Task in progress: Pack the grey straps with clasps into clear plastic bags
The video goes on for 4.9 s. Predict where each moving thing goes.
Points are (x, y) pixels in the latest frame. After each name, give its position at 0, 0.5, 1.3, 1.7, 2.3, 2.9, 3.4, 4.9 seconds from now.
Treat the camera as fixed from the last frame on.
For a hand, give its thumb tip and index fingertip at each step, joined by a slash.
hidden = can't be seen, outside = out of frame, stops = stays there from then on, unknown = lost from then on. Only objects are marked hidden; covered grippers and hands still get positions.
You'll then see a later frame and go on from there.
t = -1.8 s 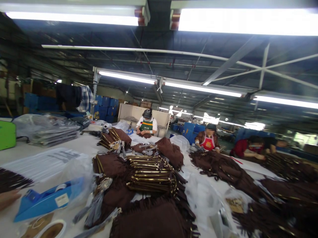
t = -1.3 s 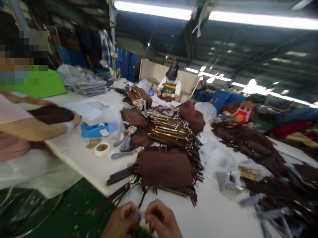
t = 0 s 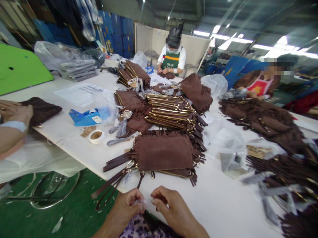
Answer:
clear plastic sleeve: (144, 206) (151, 211) (134, 204) (123, 199) (124, 199) (125, 201) (126, 202) (131, 197)
brown fringed pouch with wrist strap: (164, 153) (164, 153) (164, 153) (158, 152) (155, 149) (157, 149) (157, 148) (159, 147)
left hand: (146, 204)/(142, 204) (150, 208)/(148, 210) (135, 205)/(134, 207) (123, 197)/(122, 204) (127, 197)/(127, 202) (128, 194)/(127, 201) (129, 197)/(129, 202) (136, 189)/(138, 195)
right hand: (156, 201)/(153, 200) (159, 210)/(151, 208) (156, 189)/(154, 195) (135, 181)/(138, 186) (134, 181)/(136, 185) (135, 181)/(139, 187) (135, 180)/(139, 186) (136, 182)/(142, 189)

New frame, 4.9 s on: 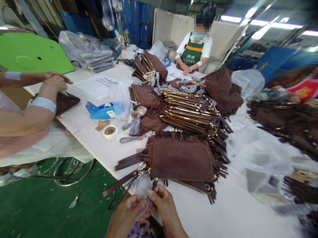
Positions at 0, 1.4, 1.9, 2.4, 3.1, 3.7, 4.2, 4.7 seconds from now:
clear plastic sleeve: (143, 207) (142, 211) (144, 208) (148, 213) (146, 212) (152, 213) (155, 209) (151, 197)
brown fringed pouch with wrist strap: (181, 160) (178, 165) stops
left hand: (148, 200)/(149, 204) (145, 196)/(150, 201) (147, 194)/(152, 203) (152, 194)/(153, 197) (151, 188)/(150, 195) (152, 188)/(150, 195) (150, 193)/(150, 195) (146, 190)/(148, 192)
right hand: (149, 191)/(155, 200) (153, 188)/(152, 197) (152, 186)/(150, 197) (155, 191)/(152, 197) (157, 198)/(154, 201) (157, 200)/(154, 204) (158, 194)/(156, 198) (156, 192)/(154, 194)

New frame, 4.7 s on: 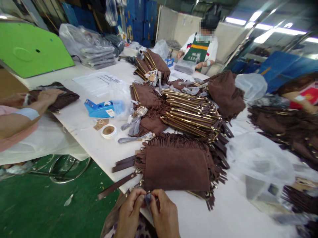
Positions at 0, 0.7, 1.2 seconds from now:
clear plastic sleeve: (148, 202) (148, 216) (150, 196)
left hand: (143, 195)/(146, 197) (146, 199)/(150, 195) (147, 191)/(149, 190)
right hand: (154, 197)/(151, 199) (153, 208)/(154, 199) (153, 196)/(150, 196)

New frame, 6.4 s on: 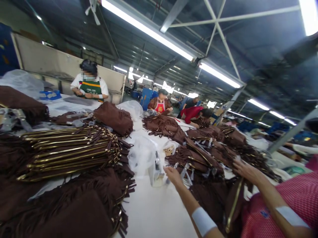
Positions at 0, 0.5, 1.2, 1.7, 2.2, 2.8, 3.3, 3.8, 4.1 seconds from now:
right hand: (165, 167)/(166, 171) (162, 175)/(163, 178) outside outside outside outside outside outside outside

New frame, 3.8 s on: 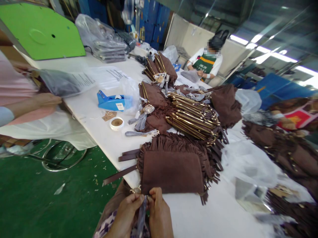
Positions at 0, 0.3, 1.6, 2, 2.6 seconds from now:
clear plastic sleeve: (142, 214) (142, 216) (149, 214) (146, 216) (142, 220)
brown fringed pouch with wrist strap: (172, 173) (172, 174) (173, 177) (171, 180) (177, 181)
right hand: (152, 197)/(150, 196) (152, 201)/(156, 202) (148, 218)/(146, 211) (148, 222)/(144, 213) (150, 212)/(143, 206)

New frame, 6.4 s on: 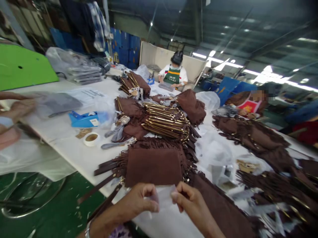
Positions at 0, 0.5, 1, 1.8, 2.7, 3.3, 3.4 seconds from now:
clear plastic sleeve: (165, 196) (119, 219) (97, 234) (87, 231) outside (71, 237) (71, 237)
left hand: (160, 208)/(158, 203) (108, 217)/(102, 236) (95, 234)/outside (84, 231)/outside (64, 233)/outside (66, 235)/outside (67, 234)/outside
right hand: (172, 193)/(176, 202) (133, 204)/(137, 212) (109, 216)/(108, 225) (95, 217)/(97, 236) (88, 212)/(92, 219) (92, 207)/(92, 212) (91, 207)/(92, 212)

